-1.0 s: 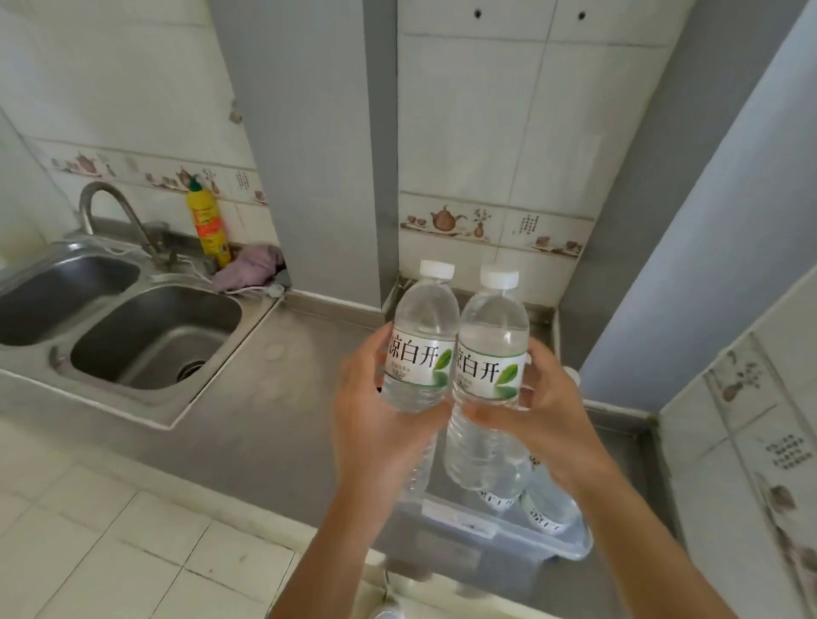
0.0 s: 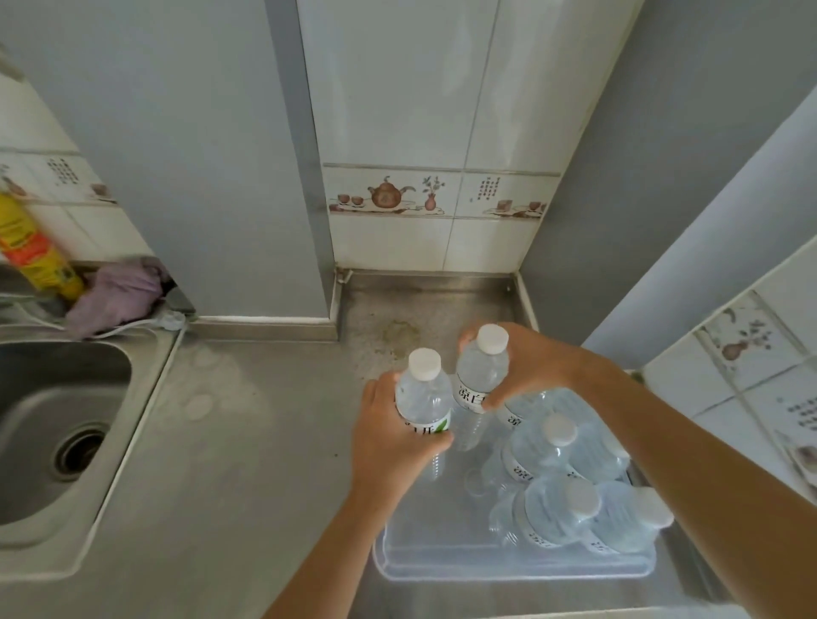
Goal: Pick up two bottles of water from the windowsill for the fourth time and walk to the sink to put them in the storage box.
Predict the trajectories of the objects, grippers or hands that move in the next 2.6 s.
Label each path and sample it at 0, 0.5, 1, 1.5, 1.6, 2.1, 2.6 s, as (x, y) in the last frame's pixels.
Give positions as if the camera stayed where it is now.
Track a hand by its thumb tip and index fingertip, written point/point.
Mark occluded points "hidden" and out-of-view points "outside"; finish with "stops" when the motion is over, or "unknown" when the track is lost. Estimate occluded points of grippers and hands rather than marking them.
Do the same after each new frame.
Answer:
clear water bottle with white cap: (424, 411) (432, 424) (436, 431) (455, 450) (462, 452) (480, 452) (477, 456)
clear water bottle with white cap: (477, 385) (473, 416) (478, 418) (484, 411) (489, 405) (479, 410) (479, 410)
left hand: (451, 438)/(417, 386) (456, 449)/(424, 393) (461, 454)/(426, 395) (481, 476)/(445, 420) (492, 477)/(451, 423) (527, 493)/(466, 431) (494, 497)/(462, 435)
right hand: (482, 410)/(457, 351) (492, 426)/(454, 373) (487, 414)/(481, 384) (488, 417)/(469, 371) (497, 424)/(470, 377) (499, 453)/(491, 421) (501, 452)/(486, 421)

